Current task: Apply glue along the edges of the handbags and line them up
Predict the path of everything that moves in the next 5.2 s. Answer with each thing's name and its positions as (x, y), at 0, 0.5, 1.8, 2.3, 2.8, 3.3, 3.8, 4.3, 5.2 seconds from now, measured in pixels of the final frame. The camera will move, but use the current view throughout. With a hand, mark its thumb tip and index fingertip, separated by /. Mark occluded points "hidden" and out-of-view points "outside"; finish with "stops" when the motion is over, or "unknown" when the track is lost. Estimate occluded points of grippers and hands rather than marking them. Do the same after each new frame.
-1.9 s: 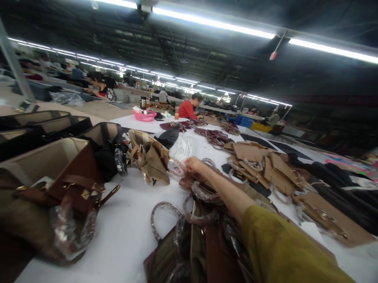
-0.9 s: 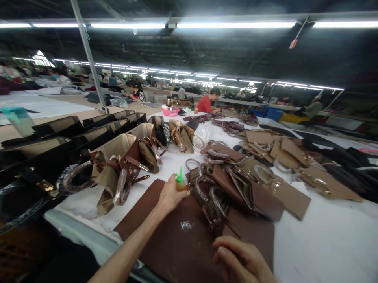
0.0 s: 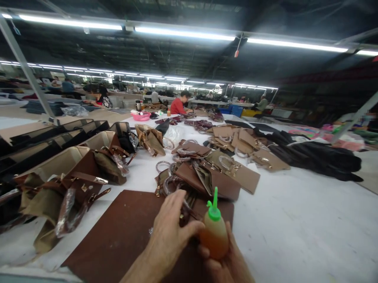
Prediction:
glue squeeze bottle with green nozzle: (214, 233) (244, 237) (276, 226) (286, 229) (298, 232) (275, 225) (219, 208) (167, 225) (182, 216)
brown handbag with olive lining: (207, 180) (207, 180) (214, 179) (217, 182) (224, 191) (205, 210) (170, 240) outside (162, 261)
left hand: (193, 220)/(183, 193) (205, 210)/(197, 203) (212, 164)/(208, 164) (220, 170)/(218, 173) (225, 176)/(227, 182) (173, 162)/(176, 170) (99, 231)/(112, 218) outside outside
right hand: (225, 221)/(203, 224) (252, 227)/(235, 229) (274, 218)/(261, 215) unknown

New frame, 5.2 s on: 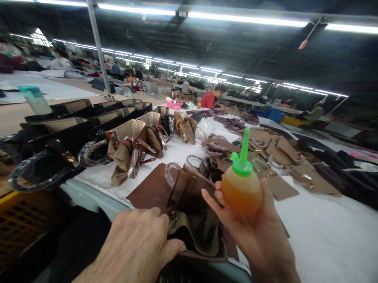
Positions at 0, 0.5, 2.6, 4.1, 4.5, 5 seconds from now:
glue squeeze bottle with green nozzle: (242, 189) (253, 187) (243, 181) (265, 206) (260, 201) (253, 196)
brown handbag with olive lining: (190, 224) (198, 215) (185, 205) (193, 206) (165, 209) (163, 215)
left hand: (175, 239)/(163, 241) (192, 216)/(200, 221) (166, 168)/(167, 170) (200, 170)/(202, 170) (187, 193)/(189, 190) unknown
right hand: (260, 178)/(231, 176) (274, 175)/(246, 172) (258, 169)/(244, 169) (264, 193)/(250, 194) unknown

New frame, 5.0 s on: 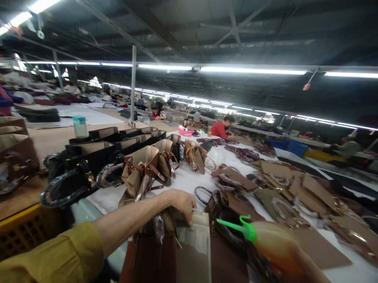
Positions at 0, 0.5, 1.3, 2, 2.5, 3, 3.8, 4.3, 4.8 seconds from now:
glue squeeze bottle with green nozzle: (270, 248) (262, 240) (259, 239) (261, 250) (258, 247) (258, 246) (256, 242) (265, 249) (264, 245)
brown handbag with olive lining: (164, 257) (160, 266) (154, 274) (154, 274) (154, 271) (159, 272) (159, 271) (168, 239) (177, 240)

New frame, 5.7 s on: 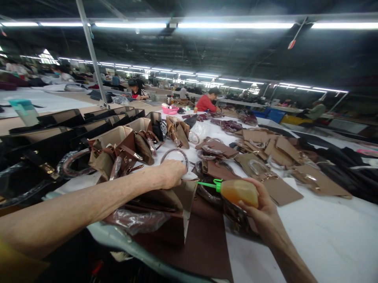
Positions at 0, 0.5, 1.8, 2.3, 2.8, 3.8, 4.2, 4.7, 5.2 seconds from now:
glue squeeze bottle with green nozzle: (238, 193) (237, 195) (221, 212) hidden hidden (200, 211) (202, 212) (201, 220) (201, 214)
brown handbag with olive lining: (162, 208) (162, 210) (155, 228) (144, 209) (123, 231) (125, 245) (122, 251) (122, 252) (120, 255)
left hand: (178, 182)/(179, 179) (177, 183)/(178, 181) (172, 203)/(176, 199) (173, 205)/(173, 205) (143, 206)/(160, 182) (150, 202)/(157, 193) (146, 211)/(156, 198) (147, 212)/(158, 197) (144, 215)/(157, 199)
right hand: (238, 199)/(244, 179) (236, 203)/(243, 181) (223, 225)/(225, 204) unknown

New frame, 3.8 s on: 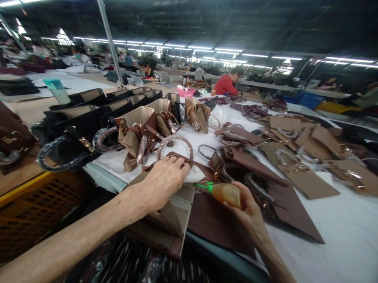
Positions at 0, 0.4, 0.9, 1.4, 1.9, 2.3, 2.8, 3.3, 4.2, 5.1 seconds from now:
glue squeeze bottle with green nozzle: (226, 194) (228, 195) (228, 202) (227, 197) (229, 206) (228, 212) (226, 214) (228, 219) (230, 248) (232, 246)
brown handbag with olive lining: (161, 214) (159, 219) (159, 219) (158, 221) (155, 228) (154, 228) (153, 232) (151, 235) (157, 230) (158, 229)
left hand: (180, 180)/(185, 173) (176, 188)/(186, 177) (177, 189)/(187, 177) (175, 191)/(186, 178) (174, 196)/(184, 183) (175, 195)/(184, 184) (175, 200)/(183, 186) (172, 207)/(182, 190) (175, 202)/(183, 187) (176, 200)/(183, 187)
right hand: (225, 201)/(232, 184) (229, 200)/(235, 185) (229, 208)/(233, 190) (228, 201)/(233, 186) (230, 210)/(233, 195) (229, 218)/(233, 199) (229, 214)/(232, 202) (231, 218)/(231, 206) (234, 249)/(229, 226) (233, 248)/(233, 225)

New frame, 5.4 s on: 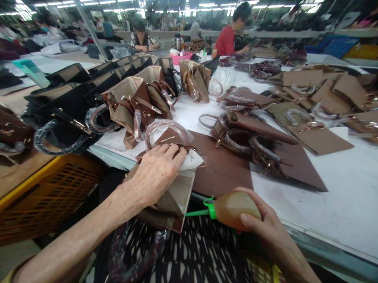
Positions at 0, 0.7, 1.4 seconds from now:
glue squeeze bottle with green nozzle: (235, 210) (237, 220) (236, 224)
right hand: (240, 212)/(236, 191) (243, 215)/(234, 205) (240, 217)/(231, 212)

